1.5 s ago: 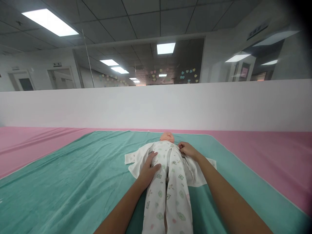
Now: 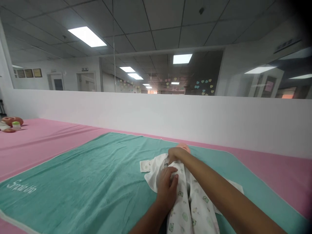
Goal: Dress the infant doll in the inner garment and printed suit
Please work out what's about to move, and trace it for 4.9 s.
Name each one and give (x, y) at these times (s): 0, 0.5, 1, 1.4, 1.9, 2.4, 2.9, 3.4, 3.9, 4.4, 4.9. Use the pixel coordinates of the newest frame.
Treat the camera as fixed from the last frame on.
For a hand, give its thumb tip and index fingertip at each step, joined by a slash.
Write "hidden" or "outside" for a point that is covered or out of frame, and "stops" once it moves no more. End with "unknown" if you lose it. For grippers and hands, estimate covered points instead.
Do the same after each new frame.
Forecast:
white printed baby shirt: (183, 174) (183, 174) (183, 174) (183, 174) (183, 174) (182, 168) (182, 172) (185, 168) (185, 166) (189, 170) (187, 178)
white printed baby pants: (189, 201) (190, 207) (194, 210) (202, 203) (198, 192) stops
left hand: (175, 175)/(178, 171) (175, 177)/(178, 173) (173, 174)/(176, 177) (175, 174)/(175, 178) (171, 171)/(170, 173) (158, 168)/(151, 164) unknown
right hand: (170, 165)/(172, 161) (170, 168)/(167, 161) (175, 154)/(173, 156) (200, 166)/(196, 163) (201, 166)/(198, 165) (214, 165)/(212, 166) (216, 169)/(222, 176) (217, 158)/(219, 163) (210, 158)/(209, 166) (204, 158)/(203, 163) (215, 159)/(211, 157)

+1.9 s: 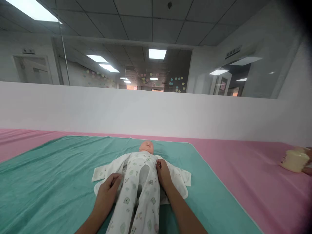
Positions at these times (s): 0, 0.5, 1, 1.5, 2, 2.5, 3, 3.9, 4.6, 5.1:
white printed baby shirt: (142, 169) (142, 168) (143, 171) (141, 168) (138, 168) (143, 171) (144, 178) stops
left hand: (121, 177)/(123, 178) (112, 174)/(108, 170) unknown
right hand: (158, 164)/(156, 163) (169, 161)/(168, 161) (172, 164)/(177, 169) (169, 154)/(170, 159) (159, 156)/(159, 164) (159, 156)/(158, 161) (170, 155)/(167, 153) (152, 154)/(152, 156) (145, 153)/(148, 157) (150, 148)/(151, 151)

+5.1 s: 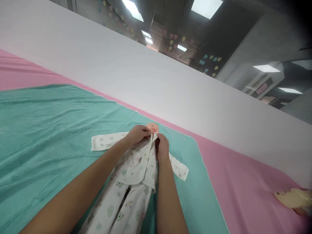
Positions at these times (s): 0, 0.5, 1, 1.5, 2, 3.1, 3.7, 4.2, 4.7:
left hand: (151, 134)/(150, 137) (149, 137)/(147, 142) (150, 135)/(148, 139) (150, 134)/(150, 136) (149, 135)/(149, 133) (149, 141)/(148, 142) (153, 147)/(151, 148) (151, 147)/(149, 148) (147, 140)/(151, 142)
right hand: (157, 135)/(157, 139) (158, 138)/(160, 142) (155, 137)/(154, 137) (152, 139)/(151, 139) (154, 137)/(153, 137) (151, 143)/(154, 147) (158, 143)/(153, 142) (159, 144)/(156, 146) (156, 146)/(153, 142)

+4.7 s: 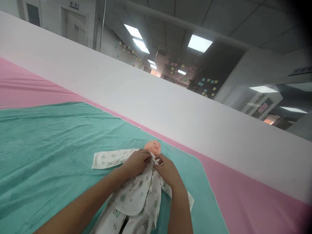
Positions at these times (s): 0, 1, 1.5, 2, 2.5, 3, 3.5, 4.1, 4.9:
left hand: (149, 159)/(153, 161) (149, 161)/(154, 161) (147, 159)/(151, 160) (148, 168)/(148, 170) (148, 164)/(151, 166) (152, 161)/(153, 161) (153, 162)/(153, 163) (153, 162)/(149, 166) (148, 165)/(149, 161)
right hand: (158, 166)/(154, 162) (161, 170)/(155, 166) (159, 172)/(158, 172) (161, 166)/(162, 171) (157, 171)/(157, 171) (158, 163)/(160, 167) (156, 164)/(155, 168) (152, 168)/(153, 167) (151, 165)/(152, 166)

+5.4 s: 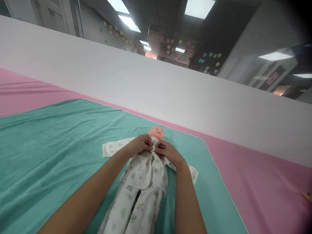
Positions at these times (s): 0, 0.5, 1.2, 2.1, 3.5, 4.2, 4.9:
white printed baby shirt: (147, 165) (147, 166) (147, 165) (147, 164) (147, 159) stops
left hand: (152, 149)/(151, 144) (153, 148)/(150, 145) (151, 148)/(152, 146) (152, 149)/(151, 145) (150, 169)/(152, 168) (153, 167)/(154, 167) (153, 167)/(154, 166)
right hand: (154, 149)/(157, 150) (154, 150)/(156, 149) (154, 149)/(156, 150) (154, 148)/(157, 149) (157, 163)/(158, 169) (159, 162)/(158, 162) (161, 166)/(161, 166)

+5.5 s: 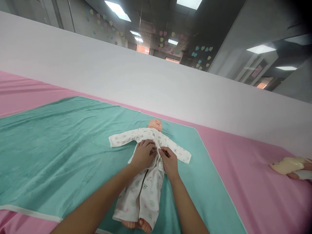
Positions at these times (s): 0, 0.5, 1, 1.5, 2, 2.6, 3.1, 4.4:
right hand: (160, 150)/(158, 150) (160, 151)/(157, 150) (159, 151)/(156, 150) (157, 152)/(157, 150) (156, 155)/(156, 152) (156, 155)/(156, 151) (156, 156)/(154, 151) (159, 153)/(154, 151)

